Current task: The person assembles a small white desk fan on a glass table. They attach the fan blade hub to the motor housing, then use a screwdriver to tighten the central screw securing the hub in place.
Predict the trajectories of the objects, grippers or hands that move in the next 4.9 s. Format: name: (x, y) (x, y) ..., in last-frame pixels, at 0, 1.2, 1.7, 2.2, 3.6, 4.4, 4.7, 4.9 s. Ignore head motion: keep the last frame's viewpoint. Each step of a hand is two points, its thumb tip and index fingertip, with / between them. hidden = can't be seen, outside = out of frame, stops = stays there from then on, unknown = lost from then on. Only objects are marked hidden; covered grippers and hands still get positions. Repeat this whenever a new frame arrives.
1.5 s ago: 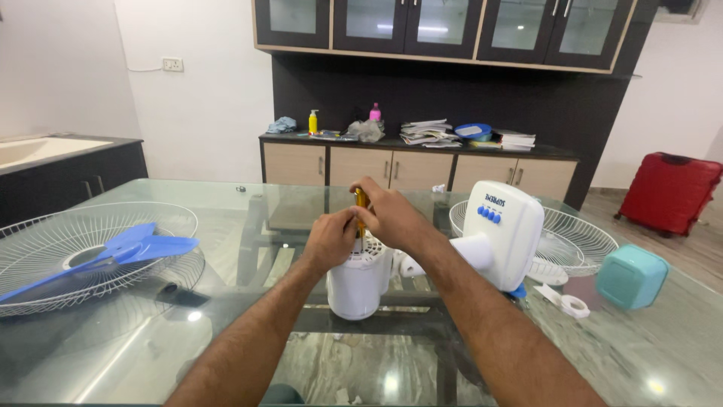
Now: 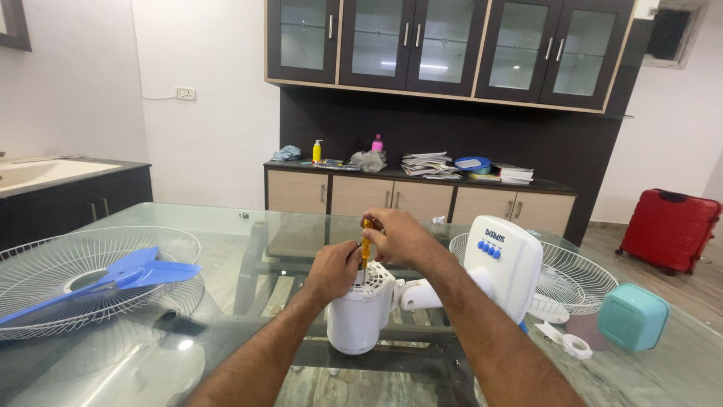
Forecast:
yellow-handled screwdriver: (366, 245) (370, 249) (364, 250) (365, 242) (367, 253) (466, 329) (465, 335) (465, 339)
right hand: (365, 235)/(364, 224) (359, 236)/(373, 241) (361, 248)/(358, 246) (356, 242)/(365, 242) (361, 236)/(366, 237) (454, 347)/(463, 345) (454, 342)/(454, 336) (446, 333)/(451, 328)

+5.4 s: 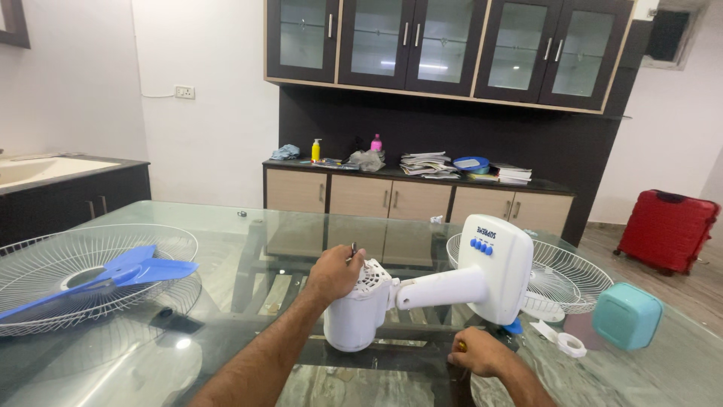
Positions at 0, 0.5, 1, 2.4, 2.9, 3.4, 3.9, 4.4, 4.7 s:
white desk fan body: (430, 291) (429, 292) (447, 301) (422, 283) (420, 282) (418, 270) (419, 266) (431, 276) (434, 279)
yellow-handled screwdriver: (461, 347) (459, 353) (463, 330) (427, 305) (424, 303) (405, 291) (402, 281) (393, 304) (399, 321)
left hand: (361, 251)/(356, 263) (362, 259)/(355, 257) (378, 289)/(375, 294) (354, 320)/(342, 279) (352, 308)/(334, 275) (361, 270)/(342, 261) (353, 288)/(334, 259) (374, 322)/(350, 264) (373, 341)/(354, 270)
right hand: (452, 361)/(460, 358) (456, 364)/(460, 361) (447, 323)/(446, 327) (410, 304)/(413, 305) (408, 301)/(410, 304) (385, 288)/(387, 286) (383, 275)/(383, 273) (388, 241)/(378, 256) (390, 252)/(384, 271)

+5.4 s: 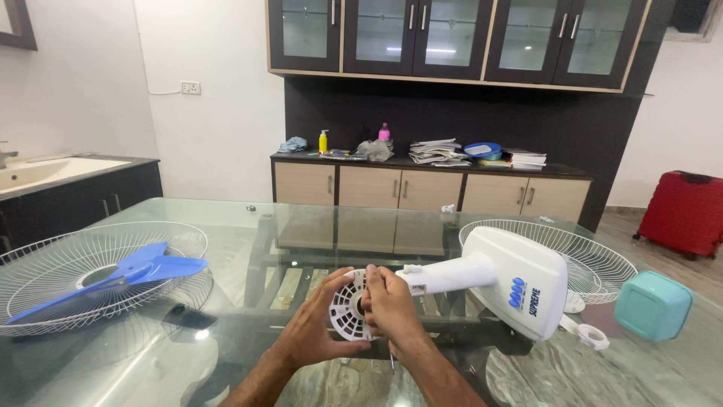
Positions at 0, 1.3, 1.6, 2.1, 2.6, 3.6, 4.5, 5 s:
white desk fan body: (438, 278) (441, 281) (454, 281) (453, 281) (445, 282) (446, 279) stops
yellow-handled screwdriver: (391, 349) (398, 342) (405, 318) (414, 281) (422, 287) (437, 298) (437, 342) (435, 288)
left hand: (368, 348)/(350, 275) (364, 344)/(367, 282) (361, 346)/(363, 288) (360, 347)/(352, 269) (363, 337)/(353, 266) (355, 342)/(358, 285) (351, 349)/(358, 295) (353, 339)/(355, 283)
right hand: (371, 266)/(368, 289) (363, 260)/(361, 282) (400, 240)/(396, 259) (388, 275)/(384, 272) (351, 292)/(352, 282) (419, 287)/(421, 300) (416, 287)/(413, 299) (412, 280)/(419, 288)

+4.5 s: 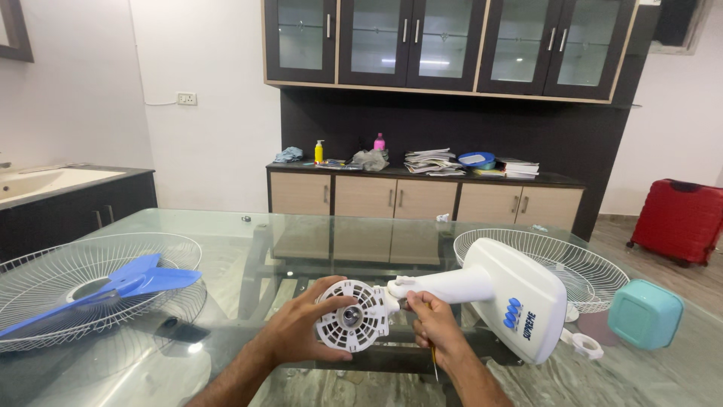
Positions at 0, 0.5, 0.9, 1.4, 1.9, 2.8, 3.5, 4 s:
yellow-handled screwdriver: (433, 350) (430, 295) (353, 303) hidden hidden (385, 259) (392, 264) hidden
left hand: (346, 359)/(353, 303) (348, 348)/(350, 292) (349, 343)/(348, 279) (351, 326)/(344, 280) (351, 335)/(347, 270) (351, 334)/(339, 264) stops
right hand: (411, 294)/(408, 307) (407, 288)/(414, 296) (340, 300)/(337, 289) (325, 276)/(337, 269) (340, 266)/(337, 259) (329, 284)/(326, 277) (333, 291)/(333, 285) (333, 292)/(339, 288)

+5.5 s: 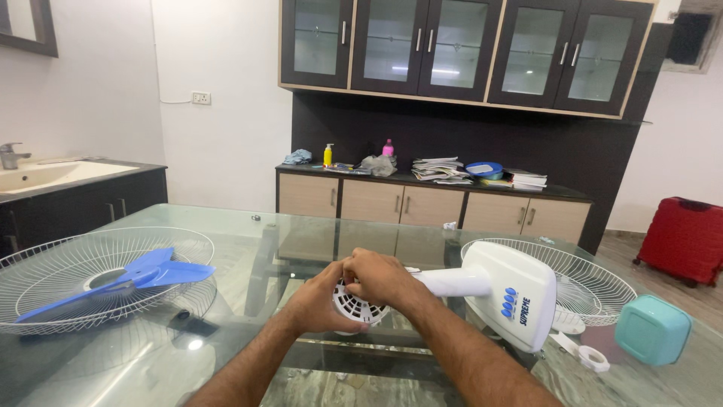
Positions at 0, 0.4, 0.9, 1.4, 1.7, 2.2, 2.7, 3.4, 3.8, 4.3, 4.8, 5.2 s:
yellow-handled screwdriver: hidden hidden (401, 230) (443, 277) (436, 286) (396, 247) (356, 239) (362, 241) (362, 241) (358, 238) (354, 235) (351, 236)
left hand: (364, 327)/(353, 263) (366, 329)/(353, 271) (365, 326)/(351, 258) (360, 309)/(348, 271) (367, 306)/(351, 267) (373, 305)/(353, 266) (369, 309)/(351, 266) (370, 309)/(354, 268) (371, 307)/(352, 268) (370, 307)/(355, 268) (369, 300)/(362, 270) (371, 298)/(356, 260)
right hand: (349, 292)/(353, 286) (356, 291)/(351, 283) (389, 228)/(386, 216) (430, 272)/(428, 271) (430, 254)/(423, 263) (392, 233)/(392, 237) (354, 231)/(355, 230) (361, 233)/(360, 220) (361, 234)/(360, 221) (351, 235)/(359, 215) (355, 225)/(347, 206) (345, 225)/(352, 213)

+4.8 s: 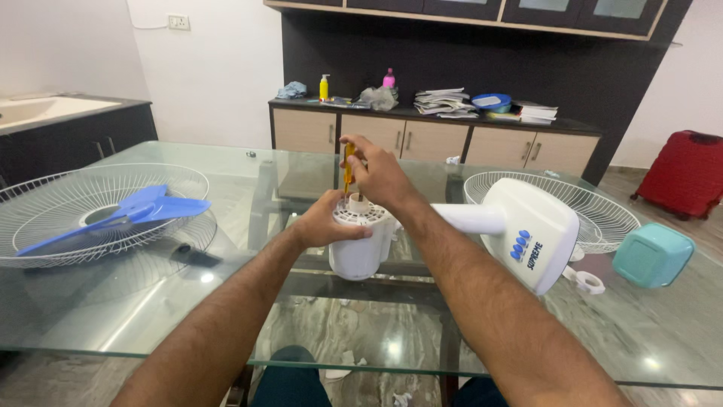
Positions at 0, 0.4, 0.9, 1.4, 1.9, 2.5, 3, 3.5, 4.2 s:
right hand: (349, 157)/(341, 137) (339, 158)/(346, 145) (344, 155)/(348, 140) (335, 160)/(342, 140) (334, 159)/(340, 147) (327, 167)/(336, 148) (344, 163)/(352, 148) (341, 166)/(341, 148) (340, 165)/(339, 148)

